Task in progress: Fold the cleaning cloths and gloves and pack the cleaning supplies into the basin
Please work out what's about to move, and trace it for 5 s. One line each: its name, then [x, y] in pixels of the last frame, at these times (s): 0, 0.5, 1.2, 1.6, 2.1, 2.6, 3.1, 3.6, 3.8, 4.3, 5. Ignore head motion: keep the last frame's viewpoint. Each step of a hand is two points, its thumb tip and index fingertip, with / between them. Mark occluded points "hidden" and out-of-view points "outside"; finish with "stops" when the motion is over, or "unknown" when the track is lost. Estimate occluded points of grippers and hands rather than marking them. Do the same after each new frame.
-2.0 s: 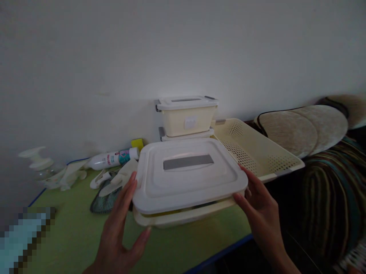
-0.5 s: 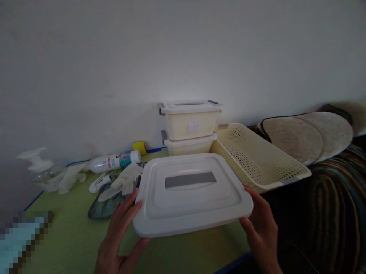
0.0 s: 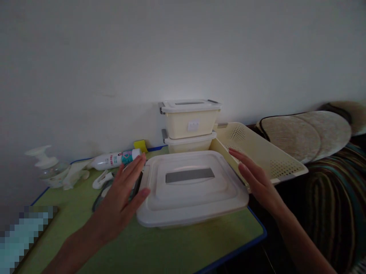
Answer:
left hand: [148, 187]/[147, 158] [163, 184]/[162, 162] [154, 179]/[147, 157] [153, 177]/[134, 160] [154, 179]/[135, 154] [155, 182]/[137, 153] [156, 183]/[141, 154] [155, 183]/[142, 156] [155, 183]/[142, 157] [153, 183]/[143, 158] [153, 183]/[145, 160]
right hand: [236, 165]/[227, 152] [214, 170]/[210, 154] [230, 173]/[224, 161] [229, 175]/[233, 157] [229, 176]/[233, 159] [228, 178]/[233, 163] [228, 178]/[231, 164] [229, 178]/[226, 167] [229, 179]/[224, 168] stops

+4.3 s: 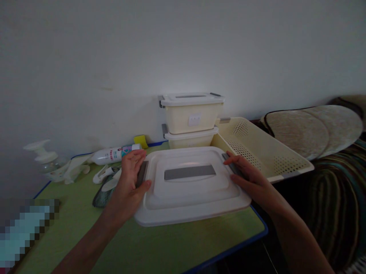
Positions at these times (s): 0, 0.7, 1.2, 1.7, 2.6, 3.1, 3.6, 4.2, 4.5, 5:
white box lid with grey handle: [190, 177] [190, 177] [197, 166] [202, 153] [206, 159] stops
cream storage box with grey latches: [190, 219] [191, 219] [197, 199] [202, 181] stops
cream storage box with large label: [192, 118] [192, 118] [192, 118] [192, 118] [192, 118] [194, 117] [195, 113] [209, 129] [214, 143] [216, 152]
white box lid with grey handle: [191, 98] [191, 98] [191, 98] [191, 98] [191, 98] [193, 98] [195, 93] [209, 92] [214, 105] [217, 117]
left hand: [152, 180]/[141, 154] [151, 179]/[143, 155] [162, 169]/[159, 148] [171, 159]/[172, 141] [180, 141]/[172, 125] [185, 140]/[173, 121] unknown
right hand: [230, 175]/[225, 164] [230, 174]/[224, 163] [232, 162]/[233, 157] [232, 151]/[231, 148] [209, 136]/[210, 123] [207, 133]/[208, 119] [212, 122]/[223, 117] [230, 141]/[242, 129] [236, 154]/[247, 142] [236, 160]/[244, 146]

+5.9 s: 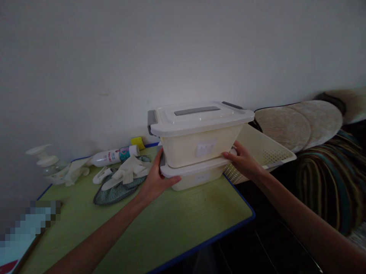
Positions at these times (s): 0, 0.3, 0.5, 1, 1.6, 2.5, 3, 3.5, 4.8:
white box lid with grey handle: [197, 167] [197, 168] [194, 160] [191, 112] [188, 109] [182, 104] [180, 101] stops
cream storage box with grey latches: [197, 178] [197, 180] [196, 173] [194, 133] [189, 125] [184, 118] stops
cream storage box with large label: [201, 145] [201, 145] [202, 129] [201, 66] [191, 80] [183, 79] [184, 79] [187, 71] [192, 172]
white box lid with grey handle: [198, 114] [198, 110] [198, 91] [201, 8] [190, 49] [183, 55] [183, 55] [187, 39] [192, 144]
left hand: [180, 174]/[164, 148] [181, 176]/[164, 147] [175, 168]/[161, 139] [171, 120]/[164, 100] [173, 114]/[166, 102] [170, 108]/[160, 98] unknown
right hand: [222, 152]/[221, 141] [224, 152]/[224, 139] [227, 143]/[225, 132] [226, 97]/[226, 93] [211, 97]/[214, 99] [204, 93]/[205, 95] [202, 94]/[201, 89] [207, 90]/[207, 80] [215, 180]/[218, 166]

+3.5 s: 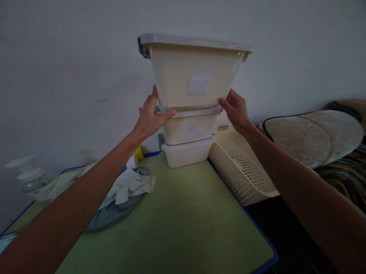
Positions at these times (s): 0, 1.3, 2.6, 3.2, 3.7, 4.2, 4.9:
cream storage box with large label: [194, 77] [197, 194] [192, 200] [192, 204] stops
white box lid with grey handle: [195, 41] [198, 158] [193, 167] [193, 170] stops
right hand: [218, 99]/[216, 87] [226, 208]/[228, 188] [218, 212]/[222, 195] [221, 217]/[222, 198] [240, 176]/[236, 171] [224, 162]/[220, 150] [225, 167]/[219, 150]

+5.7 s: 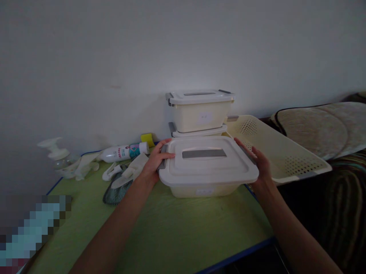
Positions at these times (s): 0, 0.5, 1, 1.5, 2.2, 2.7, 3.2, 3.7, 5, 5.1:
left hand: [175, 155]/[170, 141] [175, 154]/[171, 141] [170, 155]/[172, 142] [170, 155]/[173, 141] [166, 155]/[171, 142] [163, 154]/[166, 141] [163, 154]/[166, 140] [163, 153]/[166, 140] [163, 181]/[169, 144] [164, 180]/[169, 145]
right hand: [246, 148]/[236, 140] [238, 153]/[235, 139] stops

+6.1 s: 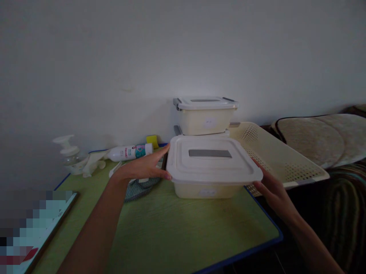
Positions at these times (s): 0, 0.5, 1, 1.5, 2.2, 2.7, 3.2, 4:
white box lid with grey handle: [210, 157] [214, 152] [215, 147] [216, 141] [216, 129] [213, 120] [212, 111] [211, 101]
left hand: [172, 177]/[177, 144] [173, 173]/[175, 137] [175, 169]/[174, 130] [172, 163]/[174, 124] [170, 147]/[169, 126] [174, 137]/[169, 117] [181, 123]/[174, 109] [186, 109]/[180, 101]
right hand: [250, 179]/[248, 158] [257, 176]/[254, 154] [260, 174]/[259, 150] [261, 172]/[263, 148] [263, 157]/[265, 134] [254, 143]/[256, 123] unknown

